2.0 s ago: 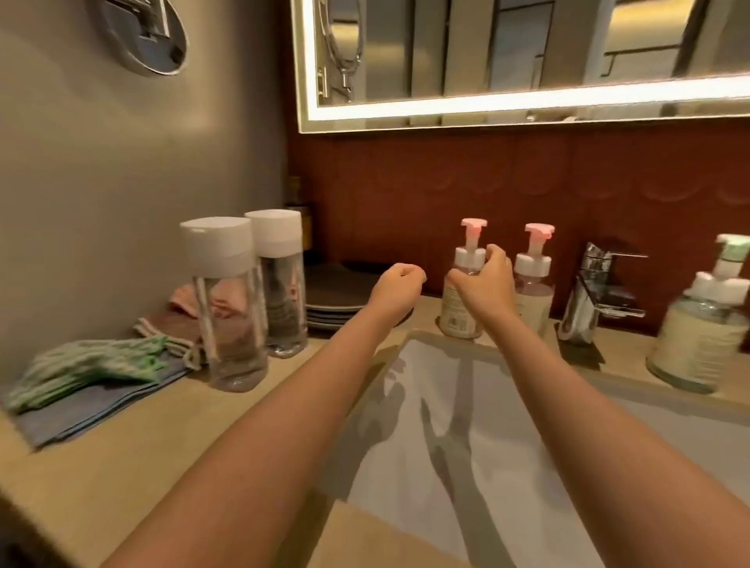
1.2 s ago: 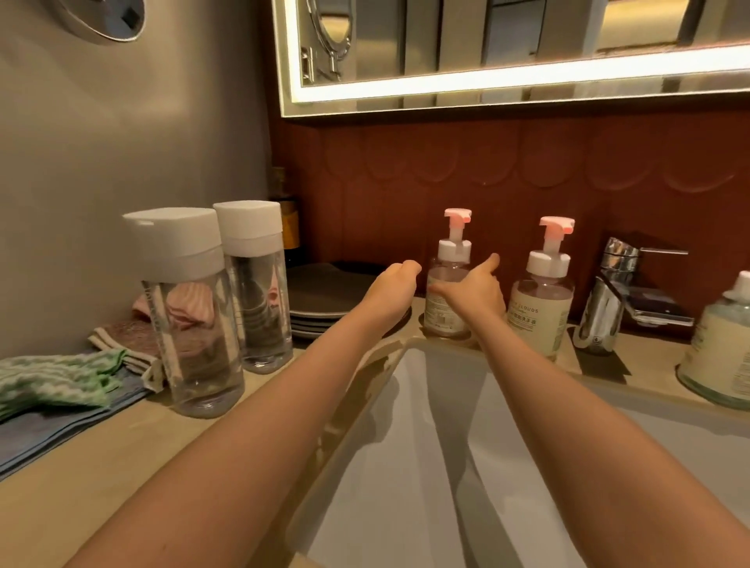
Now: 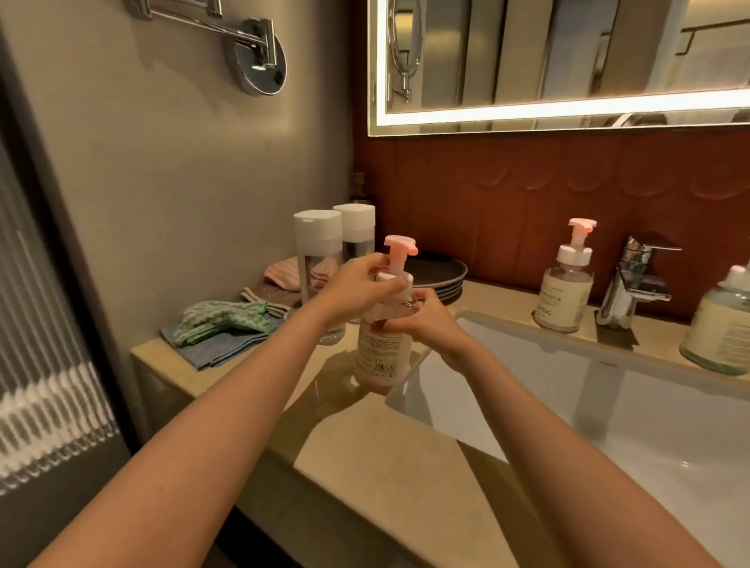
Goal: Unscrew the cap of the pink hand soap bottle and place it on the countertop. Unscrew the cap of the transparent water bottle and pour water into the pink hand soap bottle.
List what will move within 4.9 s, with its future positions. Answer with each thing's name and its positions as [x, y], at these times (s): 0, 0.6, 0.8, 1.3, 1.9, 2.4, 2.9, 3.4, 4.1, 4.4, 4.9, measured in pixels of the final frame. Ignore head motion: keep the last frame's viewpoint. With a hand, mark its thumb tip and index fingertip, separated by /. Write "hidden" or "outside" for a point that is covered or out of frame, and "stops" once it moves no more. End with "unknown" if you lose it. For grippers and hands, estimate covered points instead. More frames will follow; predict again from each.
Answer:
pink hand soap bottle: [384, 345] [360, 354] [362, 357] [360, 354] [357, 349] [357, 348] [354, 351] [345, 359] stops
pink and white pump cap: [397, 262] [361, 267] [367, 271] [360, 275] [309, 231] [279, 326] [297, 346] [288, 360] stops
transparent water bottle: [320, 281] [320, 281] [320, 281] [320, 281] [320, 281] [320, 281] [320, 281] [320, 281] [324, 296] [318, 290] [279, 234]
white water bottle cap: [318, 226] [318, 226] [318, 226] [318, 226] [318, 226] [318, 226] [318, 226] [318, 226] [320, 226] [315, 218] [265, 122]
left hand: [409, 275]/[401, 255] [395, 275]/[358, 265] [370, 272]/[363, 269] [353, 257]/[342, 255] [328, 227]/[309, 228] [295, 315]/[258, 332] [310, 333]/[267, 340] [278, 301]/[256, 309] [347, 251]/[311, 236] [339, 240]/[306, 226] [296, 154]/[259, 142]
right hand: [374, 326]/[402, 292] [340, 338]/[383, 303] [339, 335]/[385, 305] [336, 334]/[382, 307] [331, 336]/[381, 308] [332, 336]/[382, 308] [331, 337]/[381, 307] [360, 344]/[387, 290] [368, 246]/[357, 261] [374, 243]/[361, 251] [343, 191]/[322, 165]

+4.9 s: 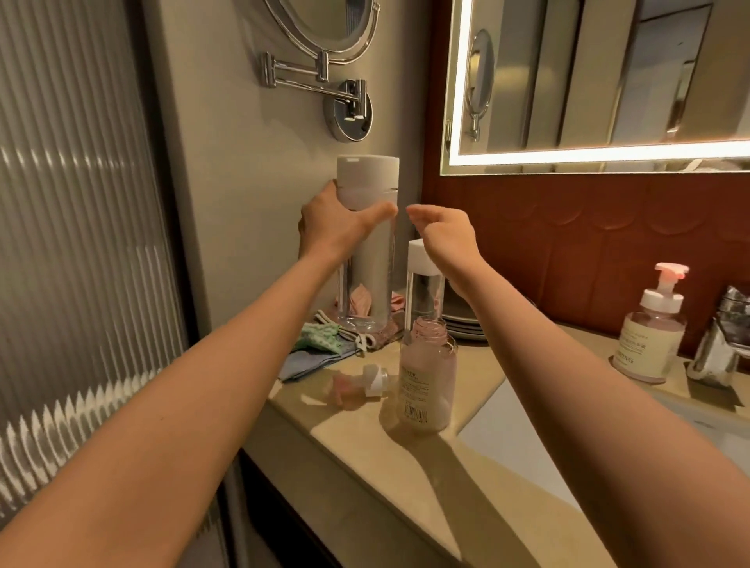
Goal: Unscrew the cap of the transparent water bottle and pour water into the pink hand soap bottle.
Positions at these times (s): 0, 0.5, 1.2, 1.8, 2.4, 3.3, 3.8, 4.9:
transparent water bottle: [366, 267] [399, 397] [524, 475] [517, 450] [513, 439] [509, 430] [500, 431] [505, 417]
white water bottle cap: [368, 173] [427, 247] [532, 336] [526, 323] [518, 310] [466, 294] [383, 428] [376, 446]
left hand: [392, 201]/[358, 188] [454, 292]/[402, 242] [543, 349]/[490, 307] [544, 298]/[541, 284] [570, 308]/[524, 262] [485, 281]/[443, 293] [412, 458]/[377, 408] [460, 356]/[393, 316]
right hand: [428, 232]/[409, 208] [364, 330]/[392, 285] [478, 394]/[535, 354] [479, 386]/[524, 341] [470, 379]/[524, 337] [467, 378]/[524, 342] [462, 374]/[522, 343] [472, 369]/[511, 352]

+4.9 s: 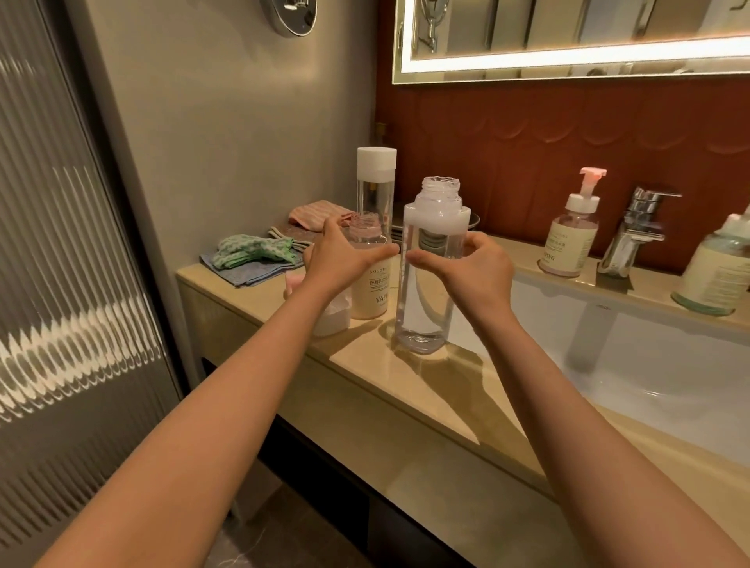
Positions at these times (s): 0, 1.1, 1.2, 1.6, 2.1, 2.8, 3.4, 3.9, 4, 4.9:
pink hand soap bottle: [370, 274] [391, 289] [392, 288] [393, 290] [393, 289] stops
transparent water bottle: [429, 275] [470, 254] [469, 250] [468, 236] [470, 228] [475, 221] [480, 219] stops
left hand: [399, 244]/[340, 215] [421, 261]/[378, 233] [421, 261]/[378, 232] [422, 262]/[380, 235] [421, 262]/[381, 236] [422, 260]/[380, 236] [422, 257]/[377, 233] stops
right hand: [406, 246]/[443, 236] [441, 268]/[457, 221] [440, 264]/[455, 213] [449, 253]/[450, 196] [456, 241]/[449, 190] [455, 237]/[448, 189] [457, 232]/[448, 190] stops

